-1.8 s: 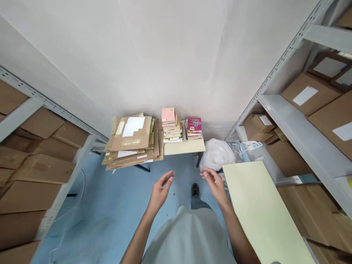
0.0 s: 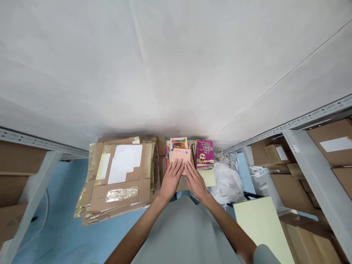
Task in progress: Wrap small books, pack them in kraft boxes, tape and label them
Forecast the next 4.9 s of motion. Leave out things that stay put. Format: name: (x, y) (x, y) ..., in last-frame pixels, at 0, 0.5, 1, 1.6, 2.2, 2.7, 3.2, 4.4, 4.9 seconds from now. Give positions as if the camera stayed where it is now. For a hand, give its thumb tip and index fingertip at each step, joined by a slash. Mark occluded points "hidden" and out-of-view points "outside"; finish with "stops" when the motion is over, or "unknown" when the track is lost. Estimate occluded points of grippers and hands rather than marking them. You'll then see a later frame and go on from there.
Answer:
small pink book: (180, 159) (207, 188) (257, 221) outside outside outside outside outside outside
left hand: (177, 174)/(186, 162) (203, 191)/(211, 187) (269, 218)/(261, 206) outside outside outside outside outside outside
right hand: (187, 177)/(184, 164) (211, 192)/(210, 178) (273, 236)/(264, 229) outside outside outside outside outside outside

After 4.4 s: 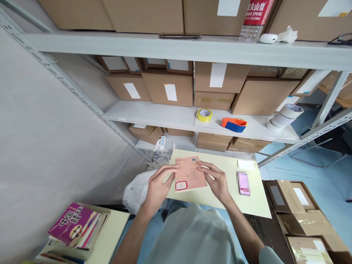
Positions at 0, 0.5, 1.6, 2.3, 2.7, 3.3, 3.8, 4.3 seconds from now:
small pink book: (190, 174) (188, 171) (186, 172) (183, 178) (179, 160) stops
white foam wrapping sheet: hidden hidden hidden hidden hidden (151, 189) (147, 187) (147, 178)
left hand: (174, 172)/(178, 174) (175, 174)/(176, 174) (176, 172)/(176, 169) (175, 182)/(177, 176) (166, 170)/(169, 164) (147, 194)/(150, 190) (140, 187)/(141, 186) (133, 187)/(135, 186)
right hand: (203, 171)/(197, 169) (200, 170)/(197, 171) (194, 171)/(194, 171) (187, 178)/(186, 177) (182, 167)/(183, 165) (162, 187)/(164, 188) (152, 188)/(157, 184) (146, 184)/(154, 177)

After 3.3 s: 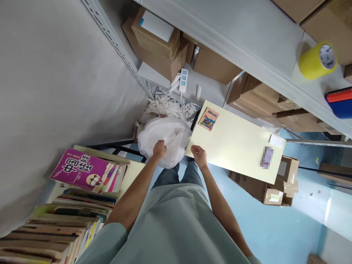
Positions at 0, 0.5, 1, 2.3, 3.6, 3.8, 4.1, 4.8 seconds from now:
white foam wrapping sheet: (168, 141) (173, 144) (185, 143) (263, 151) (244, 145) (244, 147) (242, 145) (246, 140)
left hand: (165, 146)/(166, 141) (166, 145)/(165, 141) (172, 153)/(171, 150) (234, 150)/(231, 147) (217, 135)/(216, 140) (219, 136)/(217, 136) (220, 133)/(218, 139) (234, 137)/(228, 128)
right hand: (191, 148)/(191, 147) (181, 148)/(183, 142) (183, 149)/(187, 138) (273, 150)/(265, 152) (261, 142)/(254, 146) (262, 142)/(256, 146) (256, 141)/(252, 143) (247, 141)/(247, 136)

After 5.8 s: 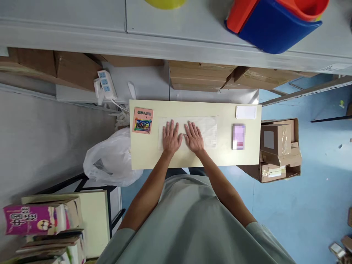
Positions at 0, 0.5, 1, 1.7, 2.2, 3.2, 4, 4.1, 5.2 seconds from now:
small pink book: (143, 120) (143, 120) (166, 126) (199, 134) (196, 133) (194, 134) (195, 132) (195, 132) (180, 136)
white foam wrapping sheet: (188, 132) (188, 132) (188, 132) (188, 132) (188, 132) (185, 130) (181, 133) (181, 133) (176, 137)
left hand: (182, 134)/(179, 122) (164, 129)/(155, 121) unknown
right hand: (185, 135)/(186, 124) (198, 138)/(204, 126) (191, 143)/(195, 131) (206, 140)/(205, 140) (203, 140)/(202, 140) (196, 133)/(197, 135) (193, 127)/(192, 124) (194, 126)/(192, 123) (183, 123)/(184, 124)

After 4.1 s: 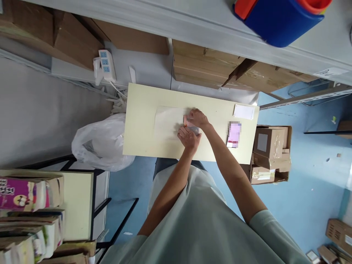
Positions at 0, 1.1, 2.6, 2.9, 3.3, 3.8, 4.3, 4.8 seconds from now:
small pink book: (191, 125) (176, 126) (186, 129) (176, 127) (176, 131) (168, 122) (142, 108) (144, 110)
white foam wrapping sheet: (177, 123) (172, 126) (185, 128) (176, 125) (176, 130) (168, 121) (141, 107) (144, 110)
left hand: (199, 133)/(188, 128) (175, 135)/(177, 137) (181, 136)/(183, 130) (167, 137)/(169, 132) (169, 143)/(170, 136) (160, 138)/(164, 129) (134, 124)/(137, 116) (127, 163)/(131, 154)
right hand: (190, 120)/(190, 117) (180, 114)/(181, 116) (190, 132)/(189, 129) (172, 134)/(172, 131) (185, 136)/(182, 130) (179, 133)/(176, 127) (155, 119)/(152, 112) (156, 145)/(156, 138)

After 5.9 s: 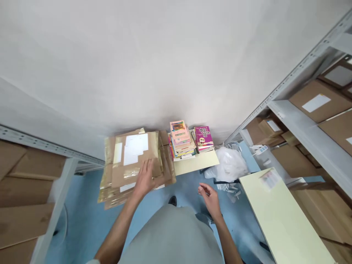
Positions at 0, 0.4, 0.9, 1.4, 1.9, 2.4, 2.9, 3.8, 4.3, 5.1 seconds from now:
kraft box with white labels: (135, 153) (134, 157) (118, 140) (190, 163) (299, 198) (317, 222) (318, 222) (321, 227) (326, 232) (325, 231)
left hand: (155, 176)/(155, 160) (146, 178)/(148, 163) (107, 158)/(111, 153) unknown
right hand: (201, 187)/(198, 185) (182, 185)/(182, 183) (177, 186)/(177, 183) (218, 186)/(215, 179) (345, 231)/(326, 217) (344, 256)/(331, 249) (341, 253)/(321, 239) outside/(336, 243) outside/(351, 259) (348, 254)/(341, 250)

